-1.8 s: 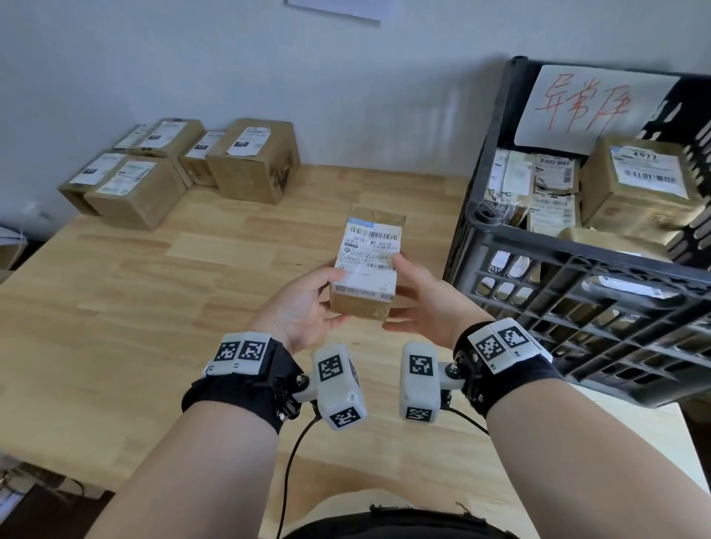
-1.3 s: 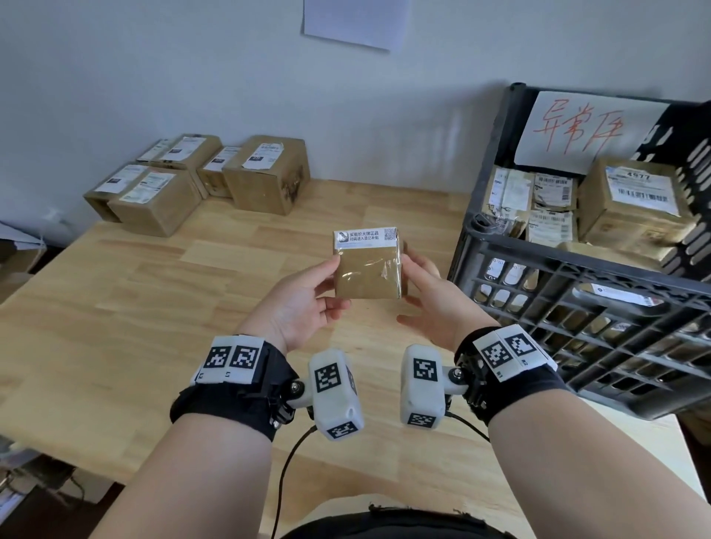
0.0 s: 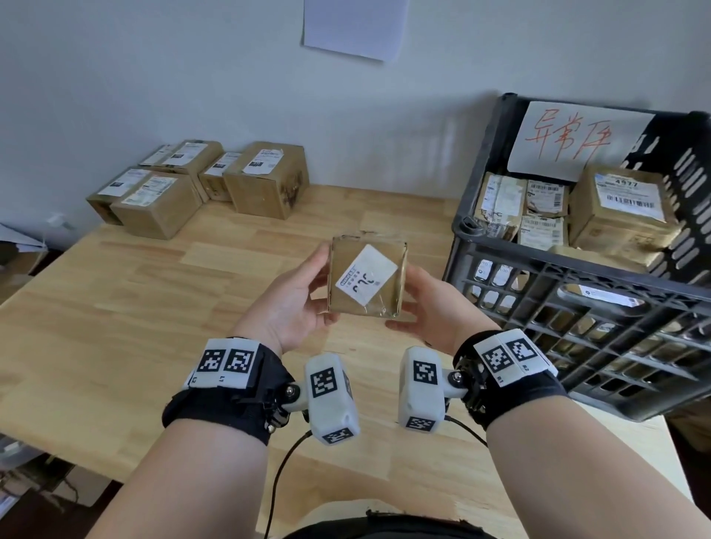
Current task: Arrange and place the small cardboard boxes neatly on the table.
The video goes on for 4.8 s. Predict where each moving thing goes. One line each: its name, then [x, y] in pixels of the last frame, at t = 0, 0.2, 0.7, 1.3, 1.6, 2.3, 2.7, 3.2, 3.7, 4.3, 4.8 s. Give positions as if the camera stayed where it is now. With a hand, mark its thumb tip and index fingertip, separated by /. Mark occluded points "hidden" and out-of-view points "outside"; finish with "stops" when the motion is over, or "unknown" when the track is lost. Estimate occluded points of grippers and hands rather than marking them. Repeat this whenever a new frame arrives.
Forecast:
small cardboard box with white shipping label: [367, 276] [367, 265] [353, 263] [343, 306] [334, 301] [324, 312] [314, 333] [269, 319] [195, 316] [191, 331] [189, 315]
left hand: [331, 241]/[354, 256] [336, 257]/[347, 266] [302, 277]/[300, 266] [272, 245]/[313, 265] [265, 259]/[290, 275] [283, 291]/[289, 282] [273, 297]/[271, 279] [262, 334]/[256, 306] [179, 325]/[194, 317] [180, 339]/[184, 332] [178, 325]/[191, 308]
right hand: [393, 270]/[388, 266] [394, 265]/[380, 279] [403, 247]/[385, 270] [404, 246]/[387, 255] [412, 243]/[391, 250] [351, 300]/[372, 297] [323, 344]/[321, 349] [270, 329]/[280, 346] [195, 320]/[200, 325] [190, 335]/[200, 337] [184, 325]/[207, 314]

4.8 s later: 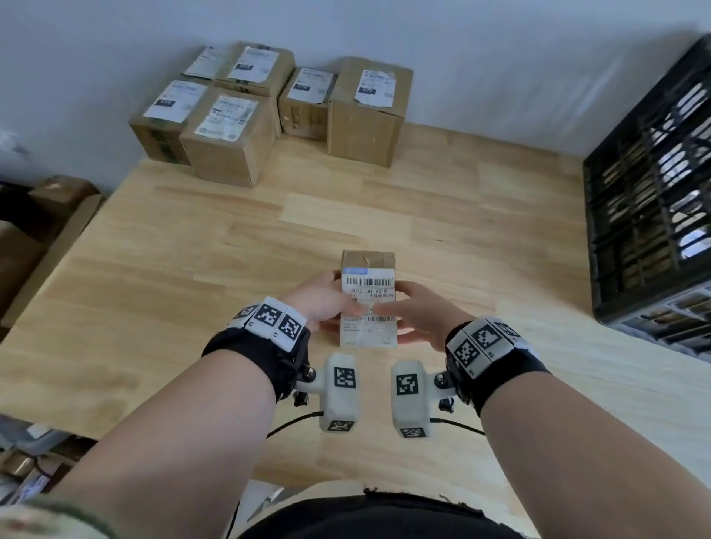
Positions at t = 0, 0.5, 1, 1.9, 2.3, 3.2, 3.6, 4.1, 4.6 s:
small cardboard box with white shipping label: [368, 298] [375, 287] [376, 287] [377, 317] [378, 316] [392, 291] [362, 281] [361, 310] [362, 308]
left hand: [368, 313]/[369, 290] [374, 275]/[357, 272] [372, 276]/[357, 258] [370, 312]/[365, 309] [371, 314]/[365, 307] [391, 272]/[373, 270] [339, 258]/[335, 246] [340, 291]/[332, 298] [343, 294]/[335, 295]
right hand: [370, 311]/[375, 295] [382, 281]/[398, 276] [383, 280]/[393, 254] [385, 317]/[401, 303] [381, 315]/[397, 295] [402, 273]/[417, 270] [407, 264]/[406, 274] [380, 307]/[390, 311] [377, 303]/[391, 307]

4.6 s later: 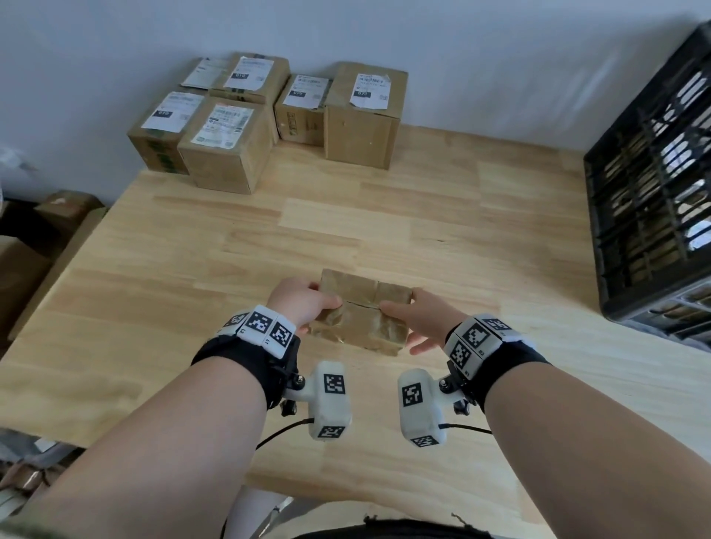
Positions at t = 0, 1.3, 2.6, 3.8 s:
small cardboard box with white shipping label: [362, 311] [384, 312] [316, 232] [283, 132]
left hand: [342, 297]/[335, 298] [360, 305]/[361, 275] [296, 238]/[303, 248] [288, 155]/[283, 154]
right hand: [378, 305]/[392, 309] [405, 306]/[419, 300] [345, 252]/[355, 236] [332, 176]/[325, 160]

